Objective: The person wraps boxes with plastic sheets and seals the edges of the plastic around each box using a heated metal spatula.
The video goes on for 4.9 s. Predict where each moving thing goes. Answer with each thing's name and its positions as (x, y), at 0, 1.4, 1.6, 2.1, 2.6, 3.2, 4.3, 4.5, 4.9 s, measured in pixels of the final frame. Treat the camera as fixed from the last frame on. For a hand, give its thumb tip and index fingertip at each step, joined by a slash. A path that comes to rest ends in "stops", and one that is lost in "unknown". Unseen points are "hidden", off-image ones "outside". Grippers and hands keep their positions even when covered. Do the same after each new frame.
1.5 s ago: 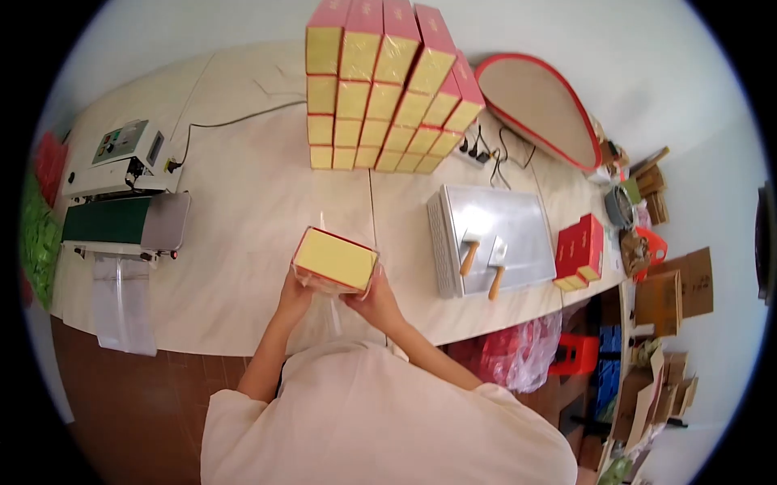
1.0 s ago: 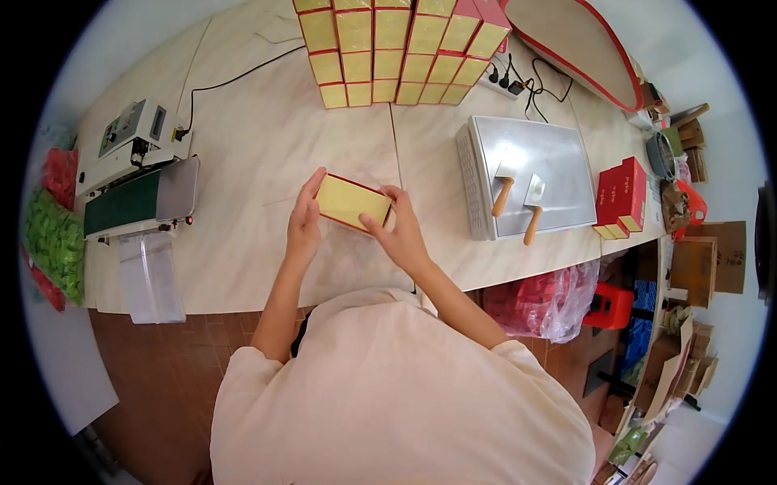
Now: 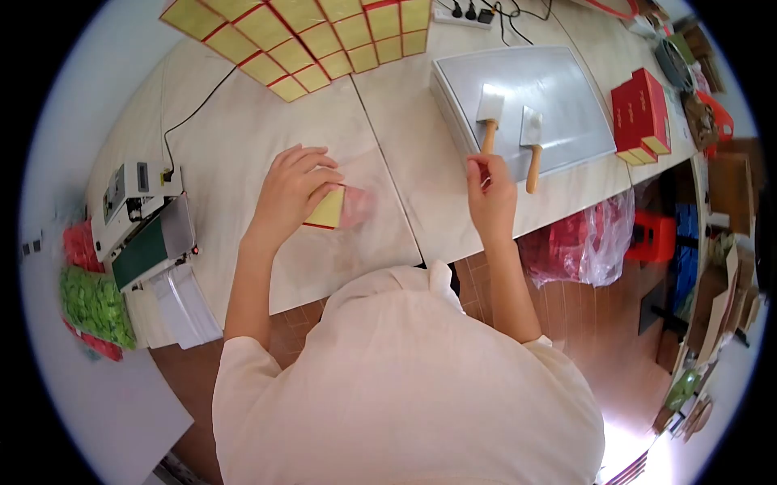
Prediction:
red and gold box in clear wrap: (333, 206) (333, 198) (329, 201) (318, 202) (305, 198) (304, 196) (314, 200) (313, 202) (308, 207)
metal spatula with wooden handle: (533, 143) (509, 147) (453, 176) (396, 217) (365, 218) (351, 219) (352, 240) (351, 224) (347, 206)
left hand: (328, 185)/(334, 174) (354, 192)/(335, 196) (329, 191)/(319, 198) (322, 189)/(315, 190) (319, 225)/(312, 216) (305, 217)/(297, 215) (310, 201)/(302, 199) (308, 197)/(303, 198) (303, 186)/(297, 176)
right hand: (471, 165)/(472, 161) (506, 169)/(515, 171) (464, 200)/(475, 193) (418, 231)/(429, 224) (385, 230)/(400, 226) (372, 227)/(384, 218) (383, 246)/(392, 235) (383, 231)/(394, 222) (376, 213)/(390, 202)

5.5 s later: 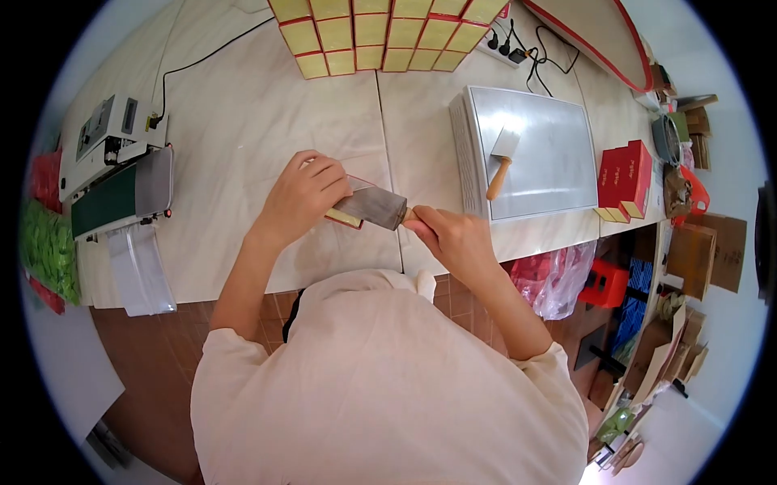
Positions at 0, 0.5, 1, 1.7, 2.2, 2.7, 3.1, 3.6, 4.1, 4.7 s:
red and gold box in clear wrap: (338, 198) (329, 194) (357, 181) (425, 199) (402, 193) (308, 205) (310, 204) (307, 202) (308, 204) (300, 201)
metal spatula with wooden handle: (390, 211) (498, 183) (531, 181) stops
metal spatula with wooden handle: (503, 160) (503, 160) (503, 160) (503, 160) (503, 160) (503, 160) (504, 152) (473, 159) (396, 245) (372, 213)
left hand: (344, 193)/(339, 191) (288, 188)/(263, 137) (349, 201)/(324, 153) (382, 236)/(367, 188) (365, 173)/(383, 160) (264, 214)/(274, 189) (263, 198)/(275, 189) (338, 221)/(329, 223) (314, 210)/(308, 210) (306, 208)/(303, 205)
right hand: (406, 223)/(422, 223) (520, 203)/(508, 209) (524, 195)/(529, 195) (401, 238)/(462, 206) (401, 227)/(441, 189) (332, 238)/(340, 183) (478, 162)/(501, 158) (481, 182)/(487, 178) (415, 266)/(424, 253) (386, 236)/(395, 229)

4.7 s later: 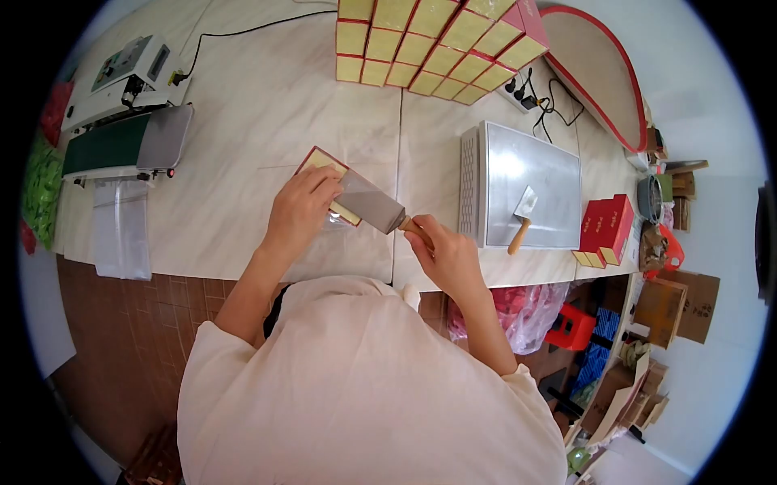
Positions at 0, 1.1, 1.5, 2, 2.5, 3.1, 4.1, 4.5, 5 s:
metal spatula with wooden handle: (388, 215) (413, 203) (367, 205) (361, 211) (357, 212) (398, 249) (389, 230) (405, 241) (358, 204)
left hand: (334, 194)/(334, 190) (327, 195)/(329, 189) (284, 193)/(297, 162) (326, 211)/(327, 206) (338, 192)/(332, 195) (340, 190)/(336, 185) (282, 150)/(322, 139) (271, 151)/(322, 139) (275, 159)/(327, 146)
right hand: (408, 234)/(417, 229) (429, 226)/(434, 217) (388, 227)/(393, 211) (378, 226)/(382, 213) (375, 227)/(377, 216) (422, 257)/(425, 249) (407, 249)/(416, 239) (422, 257)/(427, 251) (376, 219)/(384, 215)

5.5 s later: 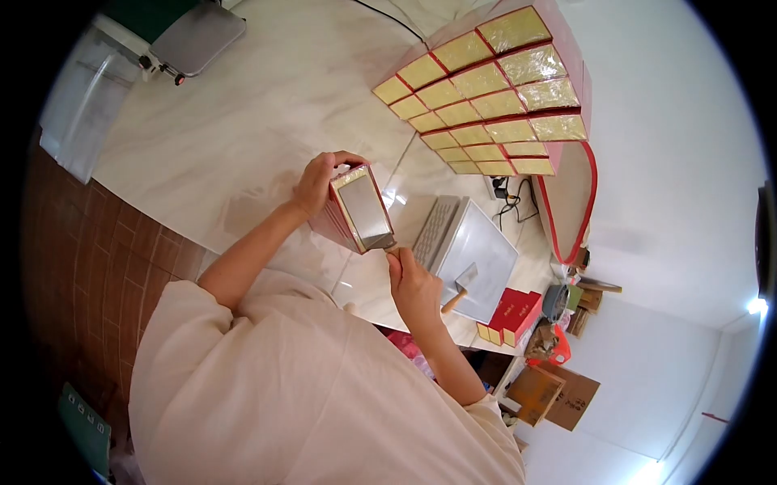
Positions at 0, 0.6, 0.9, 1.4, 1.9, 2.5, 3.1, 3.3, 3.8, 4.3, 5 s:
red and gold box in clear wrap: (354, 207) (354, 208) (354, 207) (354, 205) (346, 202) (334, 207) (349, 200) (475, 228) (594, 128) (558, 132) (558, 132)
metal spatula with wooden handle: (376, 233) (377, 232) (376, 230) (377, 233) (430, 254) (454, 265) stops
left hand: (331, 154)/(364, 165) (332, 150)/(364, 166) (331, 151)/(363, 165) (332, 149)/(362, 166) (333, 155)/(355, 157) (364, 217)/(368, 158) (375, 160)/(380, 131) (376, 179)/(381, 155) (344, 188)/(351, 174) (343, 191)/(350, 175) (409, 255)/(413, 247)
right hand: (387, 254)/(397, 261) (390, 253)/(400, 260) (387, 251)/(398, 258) (386, 253)/(399, 260) (432, 263)/(425, 267) (445, 272)/(462, 274) (372, 247)/(393, 224) (498, 253)/(500, 243) (605, 118)/(610, 124) (601, 163)/(606, 163) (511, 334)/(524, 351)

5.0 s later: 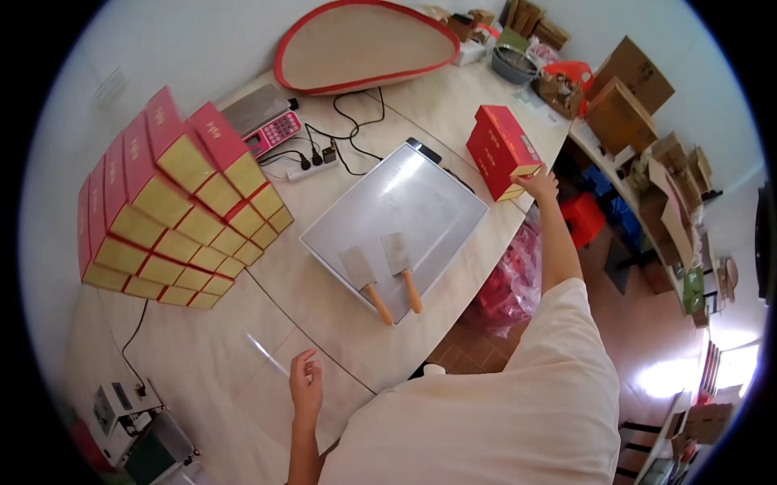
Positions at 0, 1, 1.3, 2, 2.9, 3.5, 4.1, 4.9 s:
red and gold box: (509, 142) (496, 129) (415, 161) (288, 406) (277, 379) stops
clear plastic sheet: (273, 364) (273, 364) (273, 364) (273, 364) (287, 384) (288, 390) (275, 409) (277, 397)
left hand: (317, 363)/(314, 352) (363, 317)/(361, 312) (368, 311)/(386, 305) (252, 423)/(252, 404) (263, 406)/(243, 399) (264, 418)/(246, 411) (259, 413)/(245, 398) (255, 393)/(230, 382)
right hand: (510, 181)/(545, 163) (493, 144)/(516, 132) (441, 220)/(452, 154) (276, 427)/(280, 391) (272, 401)/(257, 375) (269, 411)/(248, 392) (271, 450)/(266, 419) (306, 421)/(317, 425)

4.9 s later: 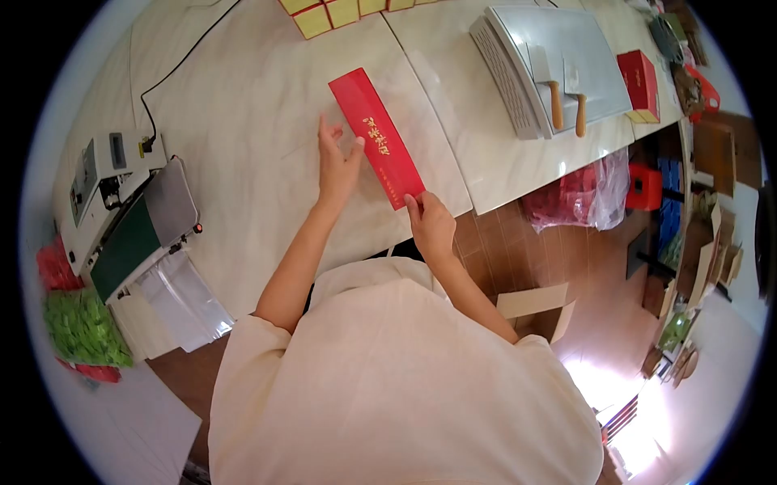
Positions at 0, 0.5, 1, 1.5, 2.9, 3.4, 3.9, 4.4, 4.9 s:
red and gold box: (376, 138) (378, 134) (384, 131) (452, 68) (408, 160) (399, 160) (378, 149) stops
clear plastic sheet: (370, 158) (383, 145) (385, 136) (375, 167) (381, 134) (391, 138) (381, 140) (369, 140) (373, 140)
left hand: (354, 137)/(319, 114) (369, 134)/(336, 126) (349, 152)/(358, 156) (320, 177)/(335, 170) (365, 112)/(363, 110) (362, 128)/(368, 118) (361, 143)/(366, 124) (366, 163)/(367, 140) (364, 163)/(369, 137)
right hand: (407, 197)/(417, 208) (374, 169)/(393, 126) (379, 161)/(378, 118) (464, 99)/(463, 39) (428, 168)/(397, 157) (420, 161)/(388, 152) (404, 150)/(376, 138) (393, 148)/(363, 125) (388, 110)/(365, 113)

